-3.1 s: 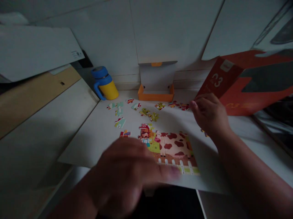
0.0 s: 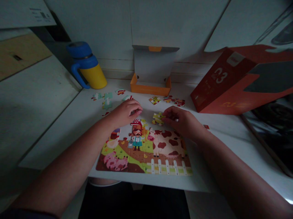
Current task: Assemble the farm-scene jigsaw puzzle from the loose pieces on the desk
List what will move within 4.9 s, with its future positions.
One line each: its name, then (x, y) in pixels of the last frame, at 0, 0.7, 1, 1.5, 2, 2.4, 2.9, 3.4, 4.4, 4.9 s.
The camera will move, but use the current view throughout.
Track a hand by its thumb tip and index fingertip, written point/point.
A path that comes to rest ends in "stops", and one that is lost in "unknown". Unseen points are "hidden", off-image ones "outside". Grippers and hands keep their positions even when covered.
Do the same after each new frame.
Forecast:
yellow-green grass puzzle piece: (158, 119) (151, 123) stops
yellow-green grass puzzle piece: (137, 107) (137, 107) (137, 107) (137, 107) (138, 108) (155, 117) (161, 122) stops
left hand: (142, 111)/(143, 112) (139, 111)/(140, 110) (135, 113)/(135, 106) (135, 113)/(133, 104) (137, 110)/(133, 106) (150, 121)/(148, 117) (140, 110)/(140, 104) (139, 111)/(141, 106) (138, 110)/(138, 110) (138, 110)/(138, 111)
right hand: (163, 120)/(163, 118) (155, 126)/(154, 121) (154, 128)/(154, 122) (154, 128)/(154, 124) (161, 119)/(160, 120) (159, 121)/(157, 114) (164, 122)/(163, 121) (164, 125)/(164, 122) (163, 126)/(160, 121) (161, 127)/(159, 121)

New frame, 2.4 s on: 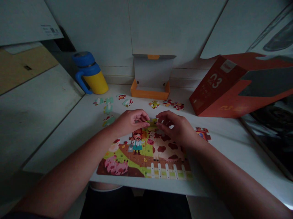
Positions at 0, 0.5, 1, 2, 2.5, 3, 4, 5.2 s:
yellow-green grass puzzle piece: (153, 122) (160, 126) stops
green puzzle piece with white sheep: (154, 104) (154, 104) (154, 104) (154, 104) (154, 104) (154, 104) (172, 110) (170, 128)
left hand: (149, 125)/(148, 121) (140, 114)/(140, 108) (140, 115)/(141, 110) (138, 114)/(139, 114) (138, 115)/(138, 116) stops
right hand: (158, 125)/(157, 118) (164, 126)/(163, 125) (163, 129)/(163, 125) (163, 130)/(159, 125) (161, 131)/(158, 125) (157, 111)/(163, 108) (174, 112)/(174, 110) (173, 128)/(174, 127)

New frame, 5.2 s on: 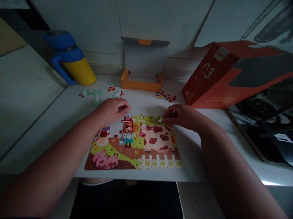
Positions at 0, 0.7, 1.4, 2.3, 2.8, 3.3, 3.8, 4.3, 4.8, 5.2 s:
mint puzzle piece with red-white edge: (118, 94) (118, 94) (118, 94) (118, 98) (121, 102) (115, 104) stops
mint sky puzzle piece with small red mark: (85, 93) (85, 93) (85, 93) (85, 93) (85, 93) (85, 93) (85, 93) (85, 93) (107, 97) (130, 102)
left hand: (129, 108)/(129, 110) (125, 105)/(125, 106) (120, 99)/(115, 95) (114, 99)/(115, 95) (119, 101)/(120, 98) (104, 96)/(108, 95) (87, 99)/(89, 94) (90, 100)/(79, 99) unknown
right hand: (165, 121)/(165, 119) (164, 122)/(163, 119) (163, 121)/(163, 119) (162, 121)/(163, 119) (162, 122)/(162, 119) (162, 122)/(162, 119) (161, 122)/(163, 119) (160, 122)/(163, 119) (162, 122)/(163, 119) (156, 114)/(157, 106)

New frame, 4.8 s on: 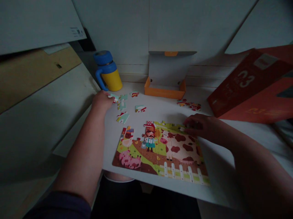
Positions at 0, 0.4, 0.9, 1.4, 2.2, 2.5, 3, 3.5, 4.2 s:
mint sky puzzle piece with small red mark: (132, 103) (154, 108) (179, 118) (187, 120) stops
right hand: (185, 130)/(186, 127) (180, 121)/(180, 113) (182, 118)/(180, 114) (189, 119)/(188, 116) (188, 121)/(186, 116) stops

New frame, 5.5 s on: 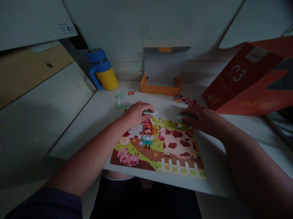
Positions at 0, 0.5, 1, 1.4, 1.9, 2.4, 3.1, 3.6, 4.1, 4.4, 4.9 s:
red striped barn-roof puzzle piece: (131, 92) (131, 92) (131, 92) (131, 92) (131, 92) (132, 93) (135, 102) (136, 110) (138, 114) stops
left hand: (152, 117)/(153, 113) (150, 117)/(150, 114) (130, 114)/(129, 107) (129, 113)/(126, 108) (130, 100)/(129, 94) (133, 101)/(133, 97) (139, 107)/(135, 101) (138, 116)/(136, 107) (140, 120)/(140, 112) (142, 119)/(145, 114) (143, 118)/(144, 115)

